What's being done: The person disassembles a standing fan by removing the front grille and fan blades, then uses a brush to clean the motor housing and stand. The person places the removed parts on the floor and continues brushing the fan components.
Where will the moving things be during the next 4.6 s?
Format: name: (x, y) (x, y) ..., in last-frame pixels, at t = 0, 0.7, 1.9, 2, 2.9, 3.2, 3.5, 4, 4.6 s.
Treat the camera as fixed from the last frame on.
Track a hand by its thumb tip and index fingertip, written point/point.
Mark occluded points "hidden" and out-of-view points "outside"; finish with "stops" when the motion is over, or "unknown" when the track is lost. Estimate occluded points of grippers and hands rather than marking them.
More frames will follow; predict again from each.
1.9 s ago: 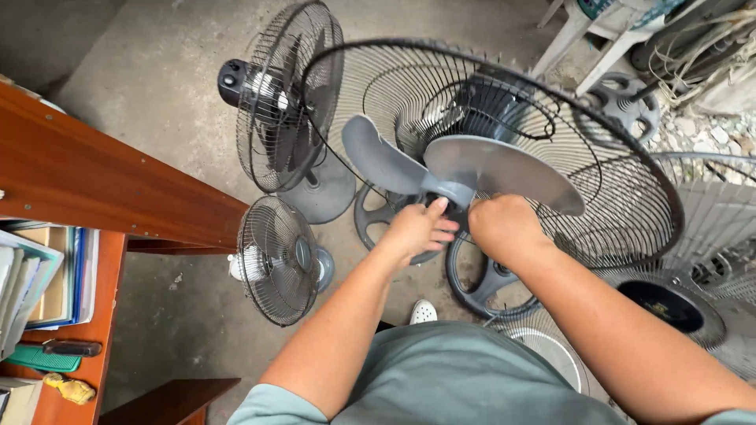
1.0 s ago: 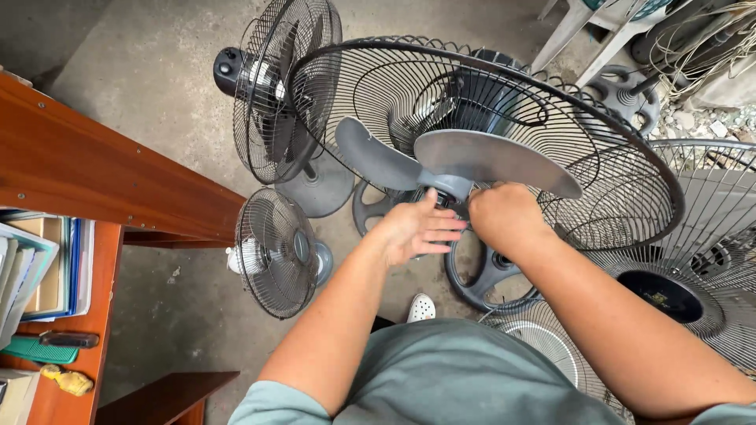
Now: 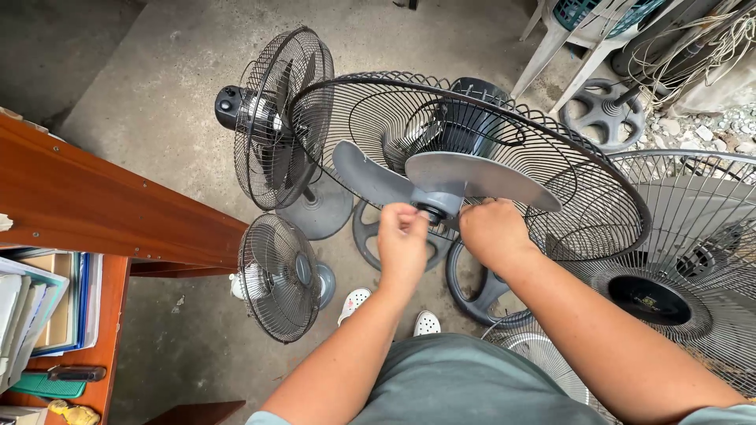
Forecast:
gray three-blade fan propeller: (437, 199) (457, 204) (441, 194) stops
black blade cap knob: (431, 215) (447, 222) (431, 210) (430, 211) (434, 215) stops
left hand: (423, 218)/(413, 214) (427, 225)/(421, 203) (412, 209)/(423, 170) (416, 204)/(427, 170) (417, 208)/(416, 211) (420, 205)/(425, 213) (427, 207)/(427, 213) (413, 217)/(417, 214) (428, 210)/(424, 212)
right hand: (474, 225)/(477, 223) (459, 248)/(460, 234) (442, 211)/(424, 211) (445, 212)/(416, 212) (434, 240)/(449, 226) (428, 240)/(446, 223) (425, 242)/(441, 224) (425, 215)/(442, 221) (431, 231)/(442, 226)

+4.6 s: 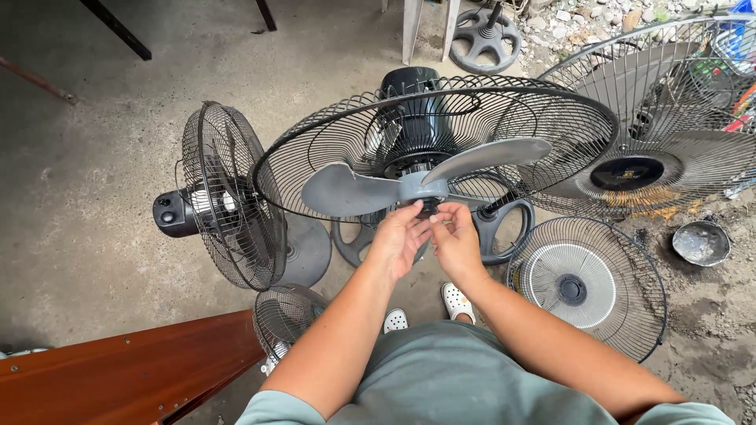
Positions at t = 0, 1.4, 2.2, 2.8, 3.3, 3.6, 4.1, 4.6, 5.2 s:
gray three-blade fan propeller: (423, 188) (426, 188) (434, 185) (434, 190) (431, 181) (432, 160) (419, 161) (415, 178) (425, 177)
black blade cap knob: (428, 207) (425, 208) (438, 204) (443, 213) (429, 201) (430, 185) (433, 186) (416, 208) (427, 225)
left hand: (420, 204)/(416, 208) (442, 204)/(416, 207) (420, 201)/(415, 203) (446, 222)/(430, 208) (447, 206)/(414, 201) (445, 192)/(412, 184) (432, 204)/(407, 190) (430, 207)/(404, 206) (434, 225)/(413, 204)
right hand: (434, 221)/(440, 211) (448, 214)/(457, 188) (450, 218)/(451, 202) (450, 221)/(446, 206) (445, 215)/(441, 210) (439, 194)/(425, 201) (451, 202)/(449, 180) (433, 208)/(442, 194) (462, 180)/(460, 173)

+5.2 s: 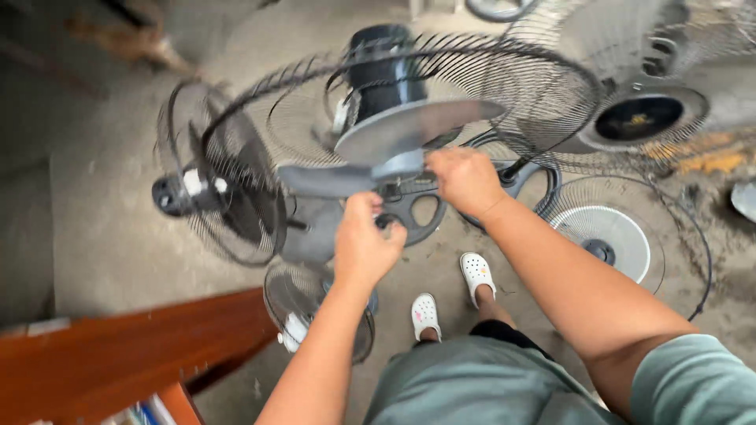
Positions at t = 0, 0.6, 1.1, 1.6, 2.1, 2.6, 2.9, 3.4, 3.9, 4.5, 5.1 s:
gray three-blade fan propeller: (398, 165) (413, 156) (409, 158) (444, 240) (688, 333) (721, 293) (696, 285) (621, 291) stops
black blade cap knob: (384, 220) hidden hidden hidden (556, 279) (634, 291) (648, 300) (631, 302) hidden hidden hidden
black wire rear fan grille: (399, 118) (399, 118) (399, 118) (399, 118) (399, 118) (399, 118) (399, 118) (399, 118) (399, 118) (449, 130) (451, 130)
black grille lock nut: hidden hidden hidden hidden (407, 156) (407, 156) (407, 156) (407, 156) (407, 156) (426, 156) (437, 157)
left hand: (396, 219)/(373, 197) (371, 110)/(382, 92) (397, 110)/(435, 71) (422, 121)/(452, 77) (551, 286)/(548, 271) (627, 300)/(618, 289) (631, 312)/(623, 289) (594, 331)/(593, 302) (390, 207)/(387, 178) (448, 68)/(414, 53) (421, 52)/(423, 57)
right hand: (432, 168)/(429, 160) (398, 189)/(432, 136) (417, 183)/(426, 158) (458, 254)/(463, 239) (610, 345)/(627, 341) (656, 299)/(661, 306) (644, 303)/(648, 309) (608, 365)/(614, 359) (558, 261)/(562, 246) (425, 148)/(414, 169) (424, 154)/(427, 179)

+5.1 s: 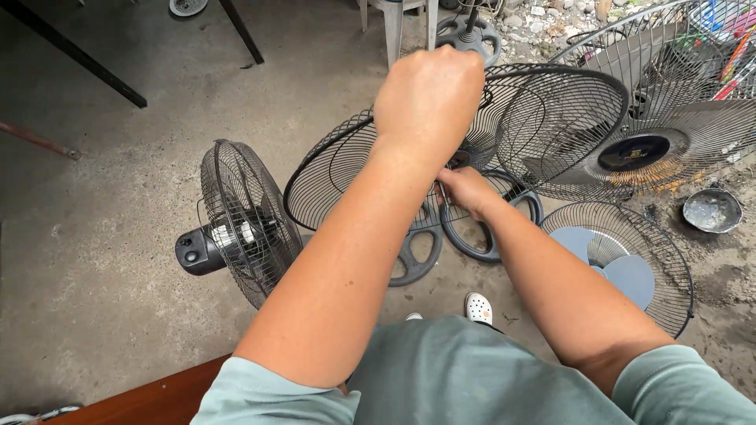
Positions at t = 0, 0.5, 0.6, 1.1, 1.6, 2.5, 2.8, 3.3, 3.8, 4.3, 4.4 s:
black grille lock nut: (445, 172) (448, 174) (449, 175) (452, 176) (453, 172) (455, 165) (442, 171) (438, 166) (427, 161) stops
left hand: (456, 81)/(456, 85) (458, 83)/(460, 85) (458, 79)/(459, 83) (467, 82)/(465, 88) (460, 94)/(459, 96) (468, 188)/(458, 176) (422, 173)/(430, 182) (419, 174)/(446, 184) (424, 161)/(421, 175) (417, 163)/(435, 172) (415, 168)/(440, 174)
right hand: (435, 170)/(438, 193) (427, 171)/(428, 191) (426, 174)/(437, 198) (436, 175)/(436, 193) (437, 167)/(440, 187) (465, 174)/(460, 181) (463, 168)/(466, 181) (457, 159)/(454, 180) (440, 153)/(449, 177) stops

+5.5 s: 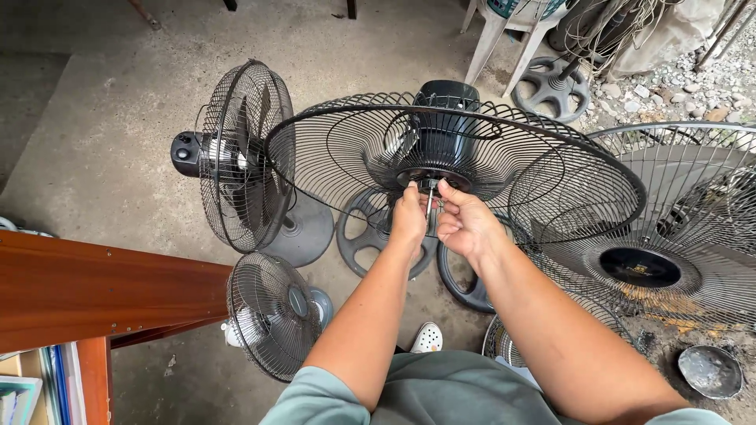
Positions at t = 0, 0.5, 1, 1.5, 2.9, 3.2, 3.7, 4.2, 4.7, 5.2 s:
black grille lock nut: (428, 187) (422, 188) (453, 183) (446, 182) (435, 189) (441, 193) (457, 190) hidden hidden hidden
left hand: (410, 184)/(433, 202) (406, 183)/(405, 199) (469, 183)/(430, 197) (456, 188)/(427, 202) (431, 203)/(422, 197) (452, 137)/(495, 103) (460, 134)/(467, 100) (446, 141)/(445, 102) (439, 140)/(442, 107) (438, 138)/(446, 104)
right hand: (443, 179)/(450, 197) (438, 183)/(410, 194) (466, 183)/(430, 186) (457, 185)/(443, 201) (441, 184)/(416, 192) (442, 178)/(426, 173) (442, 176)/(451, 190) (432, 180)/(449, 188) (433, 176)/(418, 191) (424, 194)/(429, 211)

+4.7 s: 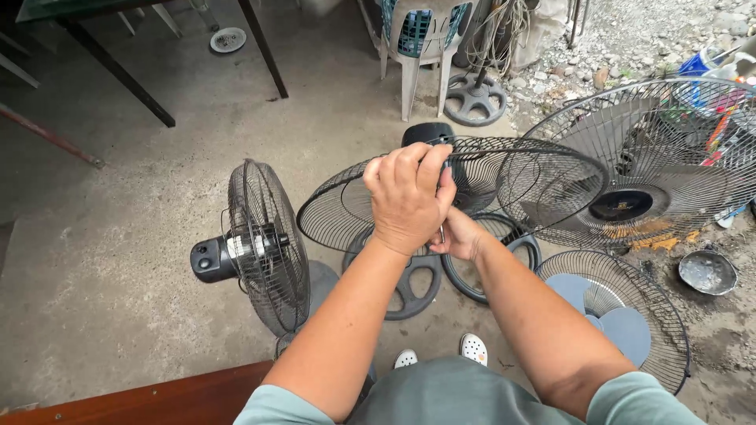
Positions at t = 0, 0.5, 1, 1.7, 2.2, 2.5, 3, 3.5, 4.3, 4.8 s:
black grille lock nut: hidden hidden hidden (452, 209) (450, 211) (448, 213) (445, 210) (446, 209) (445, 215) (428, 217)
left hand: (447, 169)/(446, 143) (444, 168)/(447, 140) (443, 170)/(449, 147) (439, 177)/(446, 154) (440, 180)/(448, 157) (438, 178)/(446, 154) (434, 175)/(443, 152) (432, 175)/(442, 151) (431, 184)/(440, 157) (416, 222)/(417, 226)
right hand: (431, 198)/(423, 216) (427, 216)/(437, 229) (445, 205)/(439, 207) (455, 203)/(438, 209) (450, 208)/(448, 210) (453, 210)/(446, 211) (450, 207)/(457, 210) (464, 208)/(460, 203) (457, 213)/(440, 219) (434, 232)/(437, 220)

